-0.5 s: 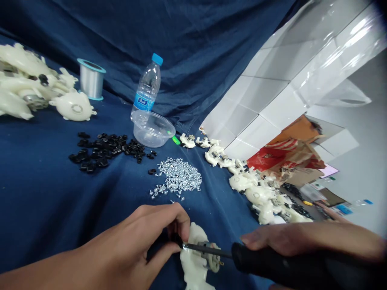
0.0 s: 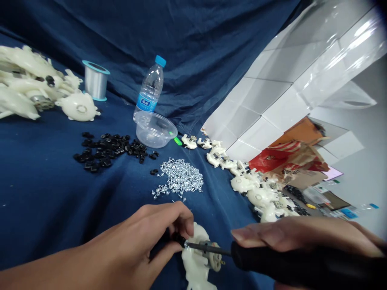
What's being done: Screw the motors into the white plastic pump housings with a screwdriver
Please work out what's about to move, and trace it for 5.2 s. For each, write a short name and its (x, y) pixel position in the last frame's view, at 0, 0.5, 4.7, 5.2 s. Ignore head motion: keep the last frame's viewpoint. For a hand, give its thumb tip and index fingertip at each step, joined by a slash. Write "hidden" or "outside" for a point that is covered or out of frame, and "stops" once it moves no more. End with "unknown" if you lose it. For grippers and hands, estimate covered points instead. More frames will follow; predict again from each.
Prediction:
white pump housing with motor: (199, 256) (197, 253) (185, 262) (185, 257)
small black plastic clip: (180, 239) (182, 231) (183, 236) (181, 247)
small silver screw: (186, 245) (188, 236) hidden hidden
left hand: (174, 243)/(186, 241) (179, 235)/(193, 213) (180, 281)/(184, 245) (181, 277)/(182, 249)

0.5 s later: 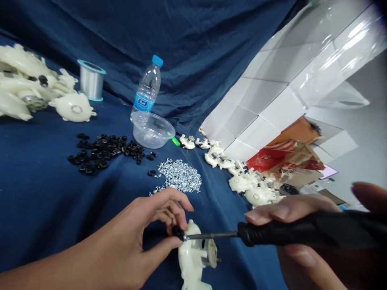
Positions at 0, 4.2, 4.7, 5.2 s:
black-handled screwdriver: (284, 232) hidden hidden outside
white pump housing with motor: (195, 255) (182, 264) (183, 259) hidden
small black plastic clip: (179, 233) (181, 238) (178, 249) hidden
left hand: (177, 237)/(191, 214) (177, 284)/(181, 247) (179, 279)/(179, 251) unknown

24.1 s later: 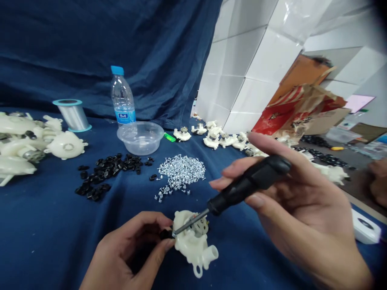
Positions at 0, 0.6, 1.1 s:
right hand: (240, 190)/(258, 133) (239, 197)/(266, 146) (240, 197)/(264, 150)

